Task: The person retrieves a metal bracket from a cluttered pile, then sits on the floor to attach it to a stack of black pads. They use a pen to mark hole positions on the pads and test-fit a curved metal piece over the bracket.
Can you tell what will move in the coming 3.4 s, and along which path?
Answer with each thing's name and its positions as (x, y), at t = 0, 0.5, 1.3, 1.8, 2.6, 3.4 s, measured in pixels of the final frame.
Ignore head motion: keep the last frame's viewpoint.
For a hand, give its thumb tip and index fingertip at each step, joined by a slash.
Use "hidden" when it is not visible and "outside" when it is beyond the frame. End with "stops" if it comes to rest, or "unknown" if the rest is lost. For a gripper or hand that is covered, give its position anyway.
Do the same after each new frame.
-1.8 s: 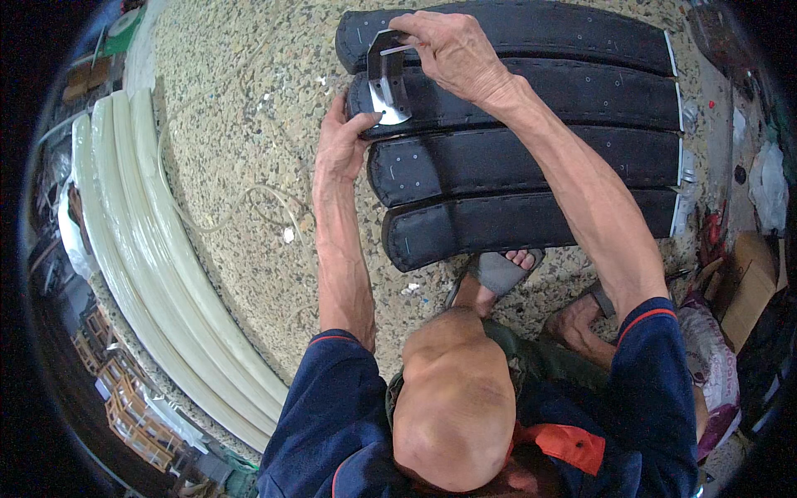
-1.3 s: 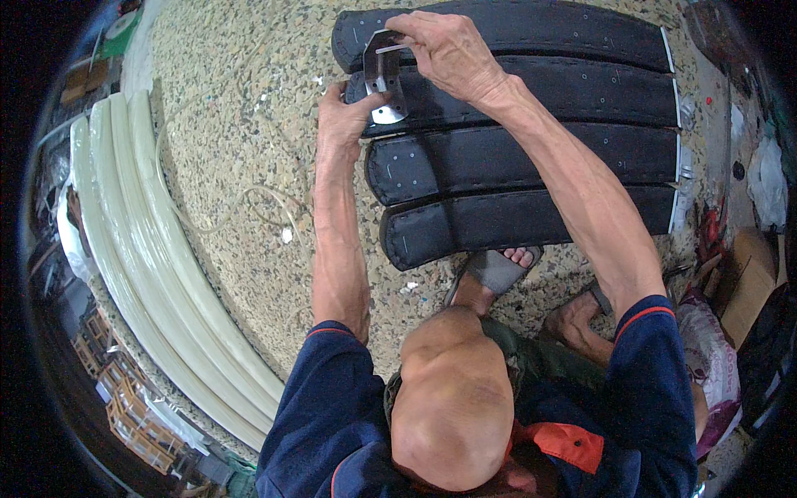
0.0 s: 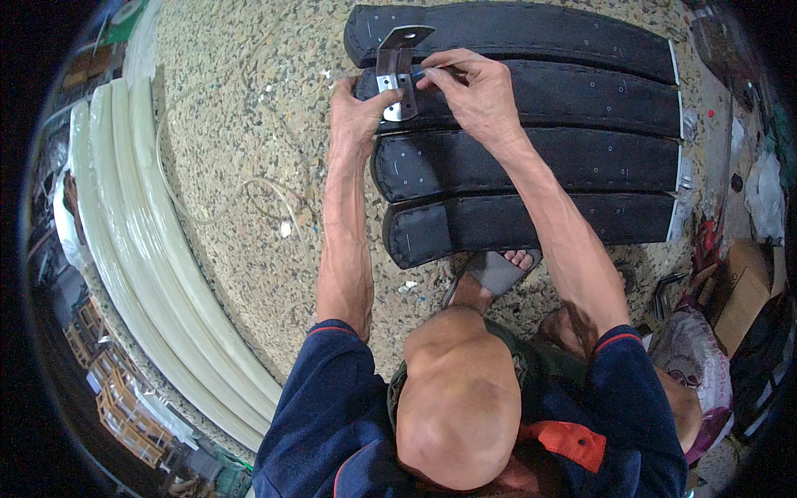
thin white marking pen with blue tip: (436, 72) (424, 77) (411, 79) (397, 82) (411, 78) (420, 105)
right hand: (429, 69)/(424, 62) (417, 74)/(415, 68) (413, 70)/(410, 66) (397, 76)/(395, 69) (417, 76)/(415, 68) (421, 104)/(418, 99)

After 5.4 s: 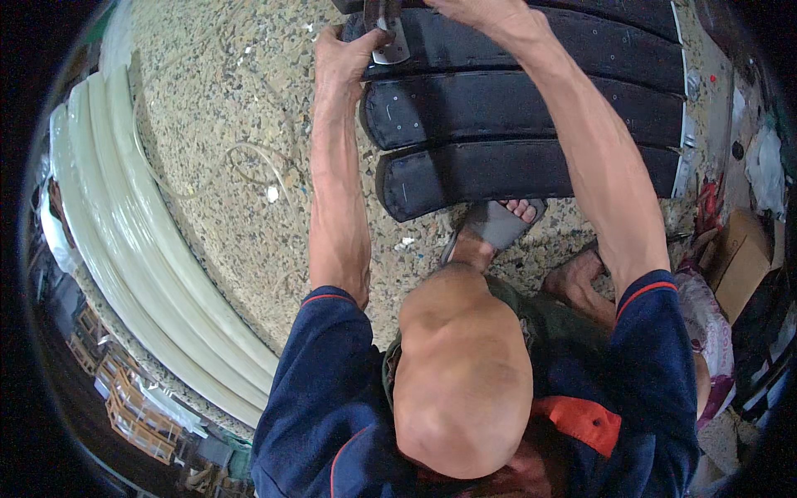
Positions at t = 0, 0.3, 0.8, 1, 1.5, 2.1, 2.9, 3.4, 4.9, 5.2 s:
curved metal bracket: (387, 25) (415, 73) (425, 176) (427, 177) (427, 176) (418, 174) (416, 174) (416, 173) (413, 164) (413, 164)
thin white marking pen with blue tip: hidden hidden (463, 173) (464, 173) (466, 173) (458, 176) (449, 180) (450, 180) (437, 169) (436, 169)
left hand: (378, 30)/(358, 27) (329, 103)/(328, 81) (397, 206)/(385, 160) (397, 202)/(386, 158) (396, 198)/(376, 156) (402, 202)/(375, 155) (397, 202)/(375, 155) (409, 190)/(380, 153) (410, 180)/(381, 154) (411, 181)/(382, 155)
right hand: outside (488, 37)/(482, 29) (464, 154)/(458, 143) (463, 154)/(458, 144) (467, 152)/(457, 140) (460, 154)/(449, 143) (456, 158)/(443, 145) (454, 158)/(444, 146) (443, 176)/(442, 167) (441, 176)/(439, 169)

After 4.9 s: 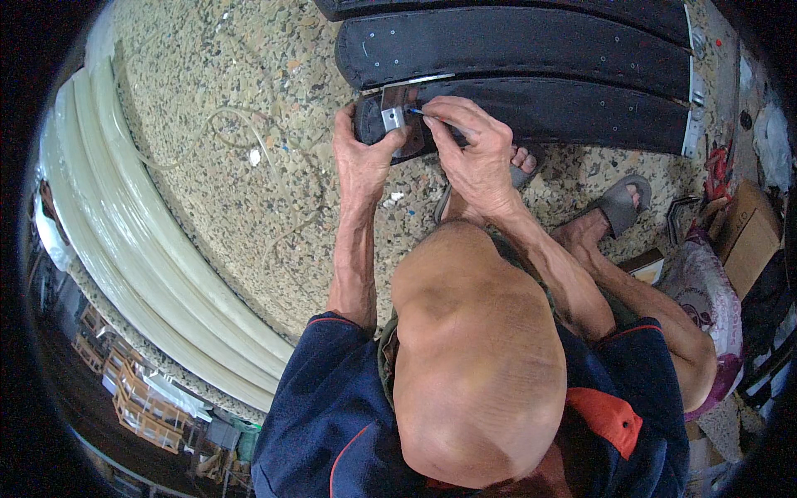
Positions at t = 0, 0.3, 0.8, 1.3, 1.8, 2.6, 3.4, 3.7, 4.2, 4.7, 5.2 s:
curved metal bracket: (400, 116) (400, 115) (399, 114) (399, 111) (396, 110) (401, 115) (401, 115) (402, 113) (403, 112) (392, 135) (631, 110)
thin white marking pen with blue tip: (423, 113) (422, 113) (418, 115) (403, 119) (397, 112) (431, 142) (427, 149) (417, 152) (492, 111) (580, 73) (658, 49)
left hand: (397, 132)/(365, 108) (397, 132)/(366, 109) (394, 133)/(366, 108) (396, 128)/(369, 108) (394, 129)/(368, 105) (403, 127)/(374, 105) (403, 128)/(375, 106) (400, 126)/(375, 107) (401, 126)/(375, 108) (375, 118)/(356, 96) (339, 105)/(327, 93)
right hand: (431, 120)/(429, 110) (428, 121)/(426, 112) (425, 121)/(423, 110) (415, 125)/(412, 114) (408, 124)/(405, 114) (438, 147)/(435, 138) (429, 156)/(428, 147) (421, 158)/(419, 148) (418, 153)/(414, 144) (408, 94)/(417, 79) (680, 93)/(681, 75)

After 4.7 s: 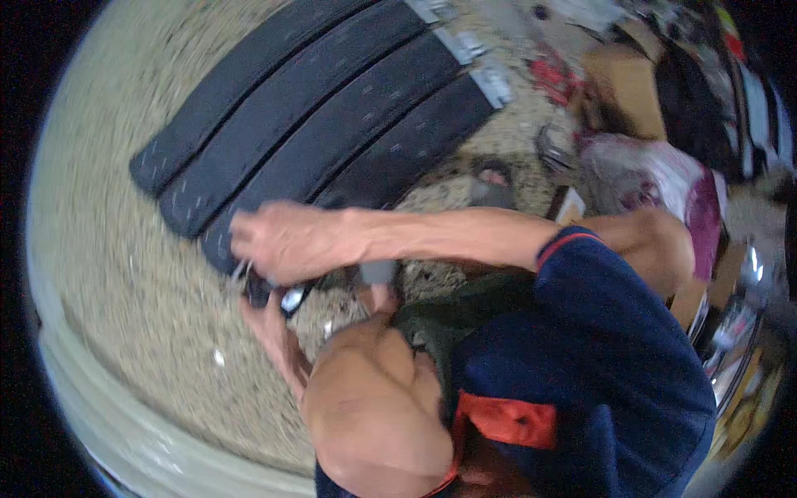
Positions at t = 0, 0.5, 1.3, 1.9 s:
curved metal bracket: (281, 294) (409, 135) (552, 143) (552, 143)
thin white marking pen with blue tip: (339, 161) (374, 78) (596, 130) (626, 244)
left hand: (273, 284)/(252, 276) (248, 287)/(235, 282) (303, 280)/(314, 263) (309, 226)/(304, 218)
right hand: (262, 267)/(261, 252) (419, 86)/(413, 69) (587, 132)/(582, 137) (638, 239)/(633, 238)

